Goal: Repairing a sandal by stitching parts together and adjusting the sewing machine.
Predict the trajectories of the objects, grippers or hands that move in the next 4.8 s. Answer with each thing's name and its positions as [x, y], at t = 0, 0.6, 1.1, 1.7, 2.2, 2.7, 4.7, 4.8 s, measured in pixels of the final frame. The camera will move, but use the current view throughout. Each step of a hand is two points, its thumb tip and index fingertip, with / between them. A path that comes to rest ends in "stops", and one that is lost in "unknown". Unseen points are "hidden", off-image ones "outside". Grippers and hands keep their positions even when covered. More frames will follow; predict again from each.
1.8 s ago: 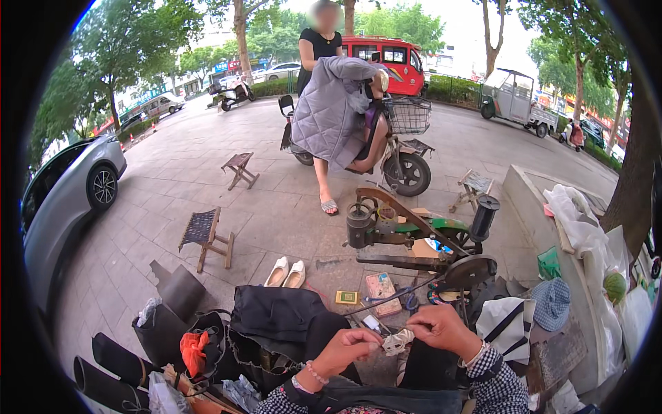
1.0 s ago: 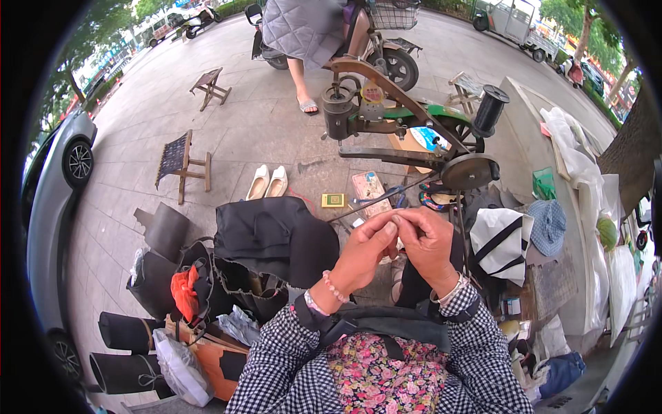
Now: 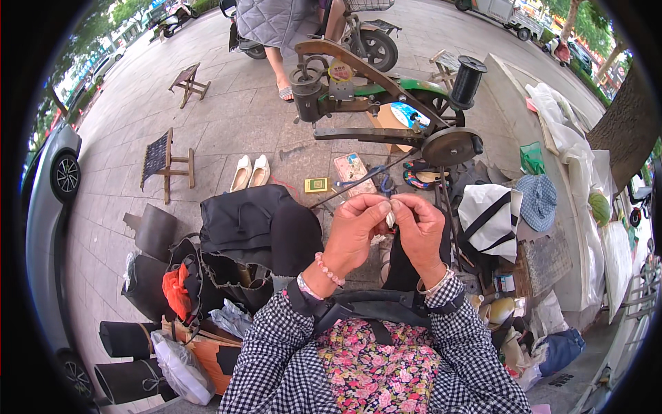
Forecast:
thin sewing thread: [391, 203] [351, 224] [345, 219] [380, 186] [380, 190] [393, 147] [374, 133] [373, 132]
left hand: [385, 208]/[388, 201] [341, 222]/[342, 229] [337, 217]/[334, 226] [362, 182]/[361, 191] [378, 185]/[383, 177] [356, 130]/[368, 137] [315, 188]/[321, 170] [326, 188]/[334, 171]
right hand: [396, 205]/[394, 200] [363, 225]/[360, 212] [350, 229]/[351, 225] [396, 195]/[390, 195] [385, 202]/[379, 200] [414, 160]/[412, 156] [417, 103]/[417, 100] [416, 101]/[416, 98]

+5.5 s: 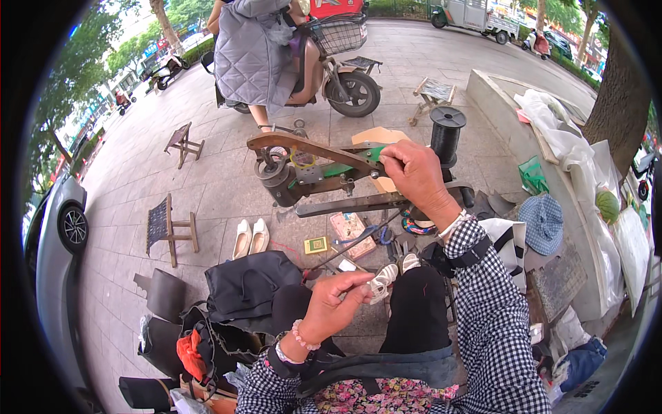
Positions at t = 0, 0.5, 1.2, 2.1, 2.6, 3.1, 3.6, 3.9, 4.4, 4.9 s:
thin sewing thread: [376, 217] [375, 220] [374, 219] [371, 201] [368, 215] [370, 188] [363, 193] [362, 196] [361, 199] [356, 198]
left hand: [364, 290]/[371, 279] [363, 289]/[371, 278] [363, 291]/[370, 280] [361, 221]/[360, 198] [357, 205]/[362, 202] [347, 192]/[350, 210] [337, 243]/[339, 256] [335, 251]/[335, 265] [337, 253]/[335, 267] [336, 249]/[336, 260]
right hand: [388, 158]/[387, 154] [386, 162]/[386, 159] [384, 159]/[383, 154] [381, 199]/[381, 200] [379, 223]/[375, 221] [391, 184]/[387, 184] [393, 147]/[393, 149] [393, 146]/[393, 147] [390, 147]/[392, 149] [381, 153]/[382, 152]

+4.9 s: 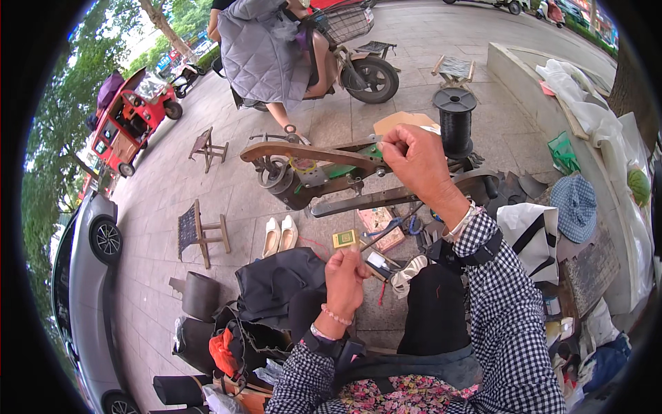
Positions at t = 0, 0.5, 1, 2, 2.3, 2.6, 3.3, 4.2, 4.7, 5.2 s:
thin sewing thread: [367, 196] [368, 170] [373, 163] [361, 198] [372, 249] [362, 268] [386, 226] [375, 198] [368, 192] [367, 193]
left hand: [353, 248]/[353, 259] [361, 189]/[352, 175] [366, 174]/[359, 165] [350, 259]/[346, 261] [367, 303]/[362, 305] [356, 302]/[349, 301] [364, 191]/[372, 191] [368, 205]/[368, 203] [360, 205]/[355, 199] [354, 201]/[352, 199]
right hand: [387, 146]/[388, 144] [381, 152]/[386, 152] [384, 153]/[388, 155] [396, 155]/[398, 152] [387, 215]/[384, 202] [394, 247]/[381, 243] [410, 263]/[410, 261] [387, 190]/[384, 190] stops

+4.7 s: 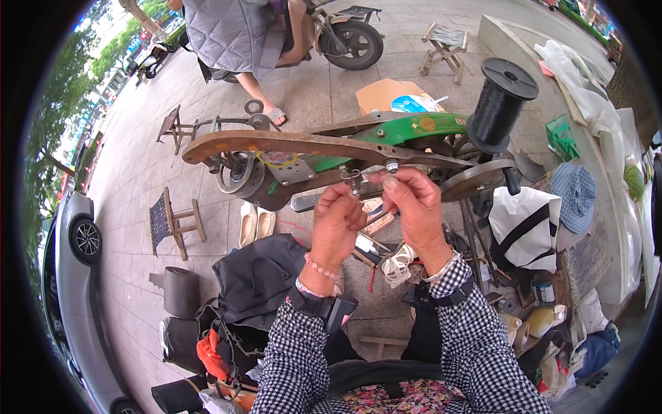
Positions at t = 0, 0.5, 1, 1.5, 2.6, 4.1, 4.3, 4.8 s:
thin sewing thread: [364, 182] [363, 184] [354, 188] [363, 183] [324, 261] [348, 350] [379, 350] [347, 342]
left hand: [353, 196]/[347, 189] [346, 193]/[343, 190] [339, 188]/[339, 193] [347, 193]/[355, 182] [311, 268]/[318, 259] [305, 343]/[305, 343] [295, 339]/[303, 343] [294, 340]/[324, 349]
right hand: [389, 182]/[381, 178] [391, 182]/[382, 182] [371, 200]/[367, 193] [380, 191]/[374, 181] [333, 256]/[318, 229] [396, 359]/[394, 355] [386, 353]/[385, 349] [368, 343]/[359, 317]

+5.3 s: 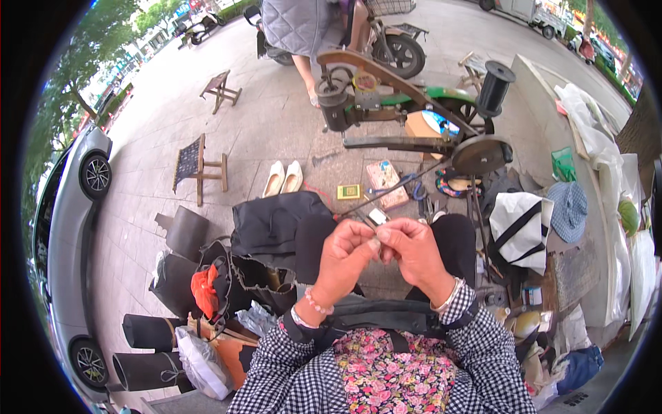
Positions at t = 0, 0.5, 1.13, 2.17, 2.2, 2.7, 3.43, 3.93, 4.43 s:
thin sewing thread: [378, 237] [382, 228] [392, 212] [392, 173] [392, 172] [393, 169] stops
left hand: [372, 239]/[372, 242] [377, 236]/[382, 234] [371, 223]/[374, 222] [346, 141]/[347, 139] stops
right hand: [383, 232]/[377, 232] [392, 222]/[382, 219] [408, 204]/[418, 214] [463, 204]/[455, 199] stops

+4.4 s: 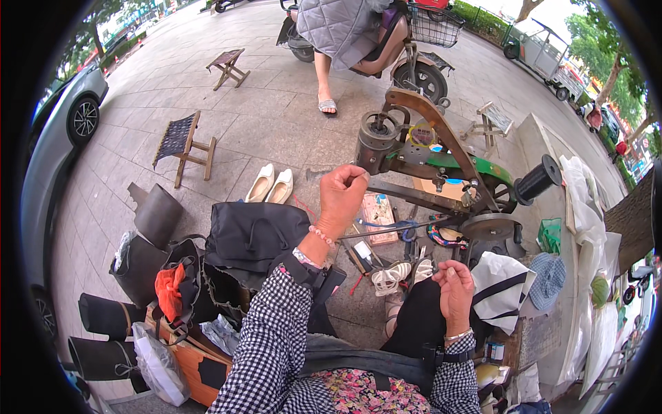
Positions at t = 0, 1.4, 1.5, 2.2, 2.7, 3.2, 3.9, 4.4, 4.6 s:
thin sewing thread: [403, 221] [376, 163] [376, 162] [461, 235] [468, 328] [521, 387] [473, 400] [441, 292] [433, 286]
left hand: [366, 175]/[367, 178] [375, 168]/[376, 168] [377, 168]/[377, 168] [362, 192]/[362, 188] [413, 243]/[414, 224] [496, 392]/[517, 383] [448, 408]/[468, 403] [437, 399]/[447, 395] [430, 401]/[440, 397]

